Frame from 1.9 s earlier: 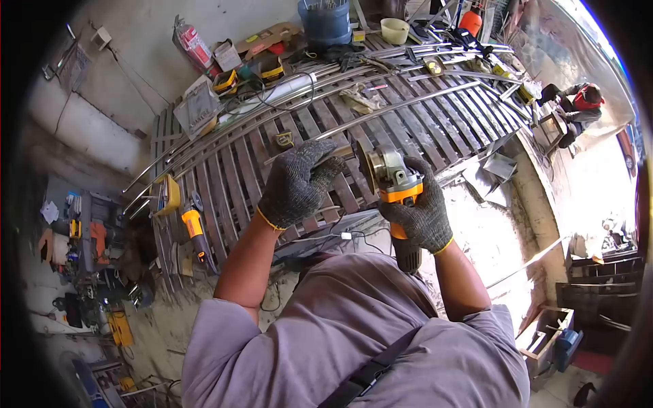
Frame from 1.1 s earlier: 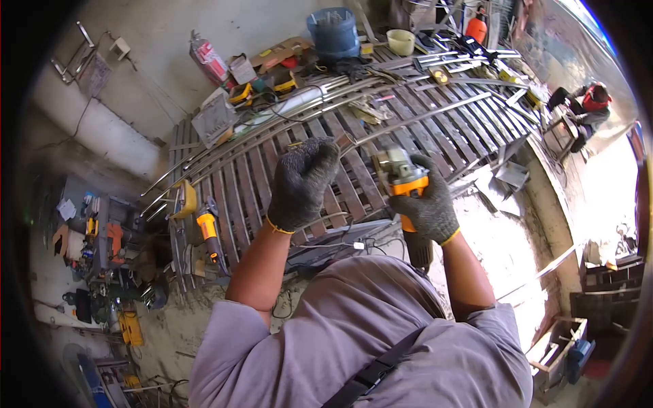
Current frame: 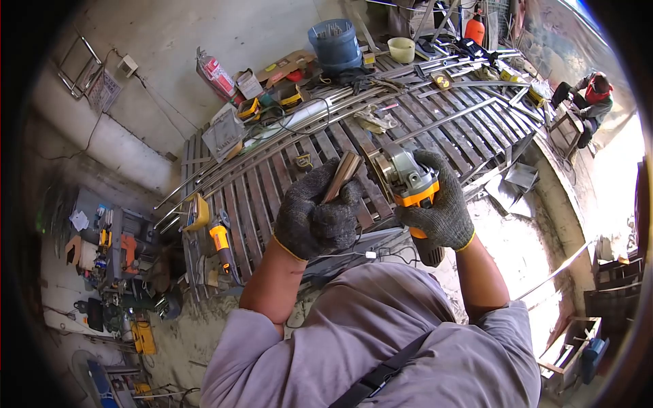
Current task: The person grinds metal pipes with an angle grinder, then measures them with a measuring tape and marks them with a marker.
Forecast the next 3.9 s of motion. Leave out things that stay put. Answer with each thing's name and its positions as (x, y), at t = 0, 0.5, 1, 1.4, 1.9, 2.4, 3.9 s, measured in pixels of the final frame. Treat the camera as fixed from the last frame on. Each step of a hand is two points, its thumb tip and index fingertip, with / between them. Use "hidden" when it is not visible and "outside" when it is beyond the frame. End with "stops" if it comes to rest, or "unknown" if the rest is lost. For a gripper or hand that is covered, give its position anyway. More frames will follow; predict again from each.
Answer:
orange and black angle grinder: (416, 201) (418, 200) (438, 201) (431, 212) (443, 197) (471, 152) (460, 112)
short steel pipe piece: (342, 175) (346, 166) (321, 161) (319, 210) (324, 167) hidden (321, 142)
left hand: (327, 162)/(348, 189) (340, 170)/(345, 178) (328, 165)/(316, 149) (320, 210)/(324, 204) (328, 175)/(332, 179) (381, 167)/(375, 163) (327, 145)/(321, 142)
right hand: (402, 211)/(413, 159) (401, 210)/(415, 155) (451, 182)/(428, 178) (441, 199)/(428, 187) (448, 191)/(435, 197) (469, 166)/(468, 166) (477, 147)/(476, 130)

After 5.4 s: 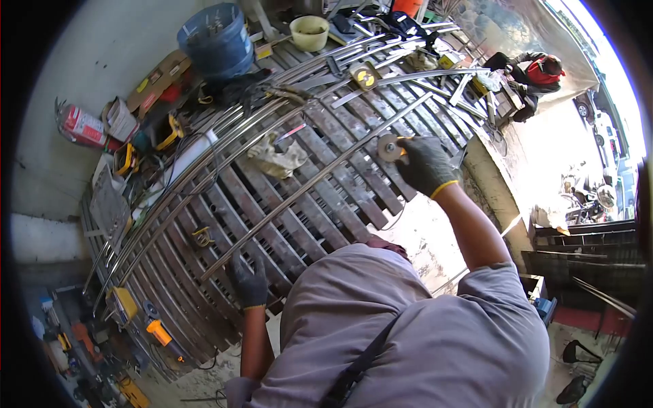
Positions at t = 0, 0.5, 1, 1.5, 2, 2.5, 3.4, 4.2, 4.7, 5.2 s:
left hand: (259, 258)/(239, 250) (291, 274)/(266, 260) (288, 275)/(263, 265) (291, 281)/(266, 265) (290, 281)/(263, 263) (287, 278)/(264, 260) (284, 273)/(268, 258) stops
right hand: (400, 162)/(402, 148) (369, 213)/(365, 207) (368, 212)/(365, 206) (367, 224)/(368, 212) (366, 209)/(363, 201) (367, 204)/(372, 200) (365, 208)/(372, 206) (362, 212)/(373, 207) (361, 209)/(373, 205) (361, 207)/(376, 201)

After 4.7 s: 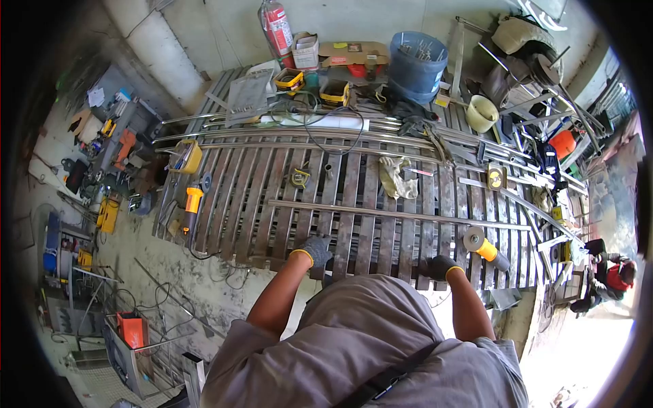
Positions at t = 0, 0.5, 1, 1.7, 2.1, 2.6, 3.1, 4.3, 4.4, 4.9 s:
left hand: (331, 256)/(327, 238) (330, 254)/(327, 236) (331, 255)/(327, 238) (339, 263)/(329, 234) (343, 265)/(327, 234) (341, 260)/(328, 233) (346, 261)/(332, 249) (420, 301)/(402, 306) (435, 294)/(417, 303) (483, 252)/(465, 259)
right hand: (420, 264)/(429, 270) (421, 264)/(433, 270) (423, 260)/(432, 268) (509, 235)/(516, 226) (522, 227)/(529, 217) (521, 279)/(532, 270) (503, 355)/(516, 347) (552, 163)/(553, 162) (559, 163)/(560, 164) (550, 162)/(552, 171)

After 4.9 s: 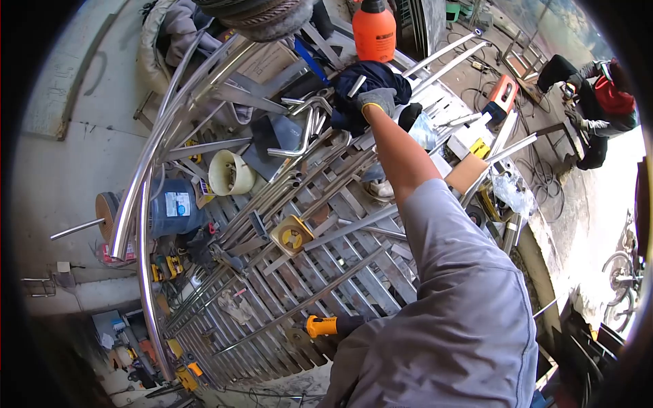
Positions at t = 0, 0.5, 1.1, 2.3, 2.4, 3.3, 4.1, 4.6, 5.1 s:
bunch of short steel pipe pieces: (356, 87) hidden hidden (321, 391) (327, 396) outside (246, 357) (234, 325) (234, 317)
left hand: (307, 348)/(302, 354) (311, 353)/(307, 360) (352, 398)/(360, 404) outside outside outside (226, 373)/(222, 373) (210, 340)/(203, 339) (211, 331)/(205, 330)
right hand: (365, 96)/(385, 95) (360, 67)/(373, 54) (344, 73)/(344, 70) outside outside outside (242, 377)/(233, 365) (212, 337)/(203, 329) (216, 338)/(205, 330)

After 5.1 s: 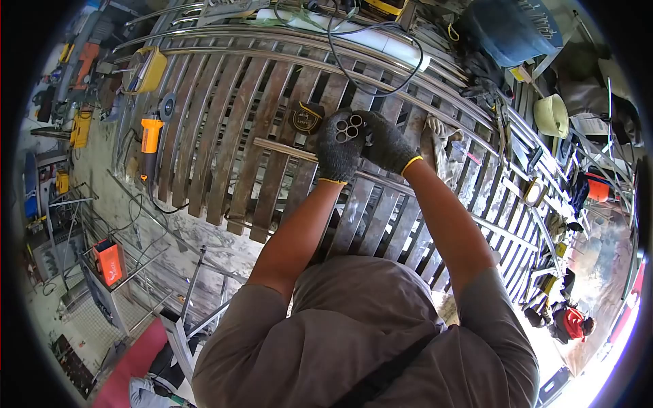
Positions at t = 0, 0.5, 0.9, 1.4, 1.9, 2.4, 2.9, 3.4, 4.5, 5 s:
short steel pipe piece: (356, 121) (355, 121) (351, 122) (353, 124) (357, 136) (428, 241) (432, 275) (420, 267) (403, 303) (451, 246)
bunch of short steel pipe pieces: (345, 132) (346, 133) (346, 134) (349, 134) (344, 135) (408, 242) (363, 254) (293, 243) (250, 191) (433, 146)
left hand: (361, 127)/(349, 112) (367, 134)/(348, 115) (362, 133)/(343, 114) (362, 136)/(348, 119) (359, 136)/(349, 125) (427, 237)/(424, 223) (363, 250)/(375, 241) (285, 245)/(294, 229) (238, 182)/(251, 171) (443, 133)/(445, 135)
right hand: (355, 146)/(353, 113) (353, 145)/(352, 115) (351, 144)/(348, 118) (351, 143)/(347, 121) (365, 163)/(364, 142) (427, 257)/(424, 239) (426, 283)/(424, 276) (413, 272)/(413, 268) (390, 309)/(392, 306) (447, 250)/(452, 244)

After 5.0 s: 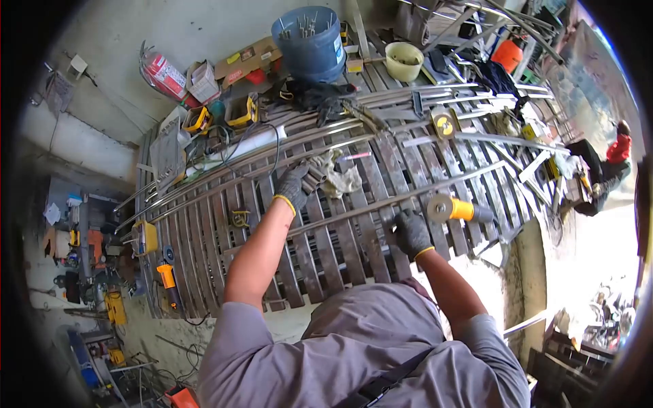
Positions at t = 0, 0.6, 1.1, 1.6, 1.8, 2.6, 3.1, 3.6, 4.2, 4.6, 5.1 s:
orange and black angle grinder: (461, 210) (461, 210) (461, 210) (461, 210) (461, 210) (461, 210) (461, 210) (461, 210) (452, 215) (489, 242) (477, 278)
short steel pipe piece: (393, 226) (394, 234) (394, 227) (392, 219) (384, 247) (397, 284) (410, 249) (416, 246) (395, 265) stops
bunch of short steel pipe pieces: (313, 175) (317, 132) (320, 98) stops
left hand: (305, 164)/(310, 163) (343, 98)/(334, 82) (319, 150)/(309, 129) (328, 270)/(308, 244) (348, 292)/(312, 251) (387, 290)/(394, 265) (426, 256)/(420, 250) (432, 256)/(424, 249) (397, 268)/(388, 256) (398, 265)/(390, 255) (399, 266)/(397, 247)
right hand: (395, 232)/(394, 224) (397, 237)/(393, 222) (397, 229)/(395, 217) (386, 231)/(390, 230) (378, 262)/(372, 254) (405, 309)/(391, 302) (440, 270)/(421, 290) (433, 281)/(421, 288) (453, 230)/(455, 217) (490, 253)/(470, 229) (502, 261)/(458, 259)

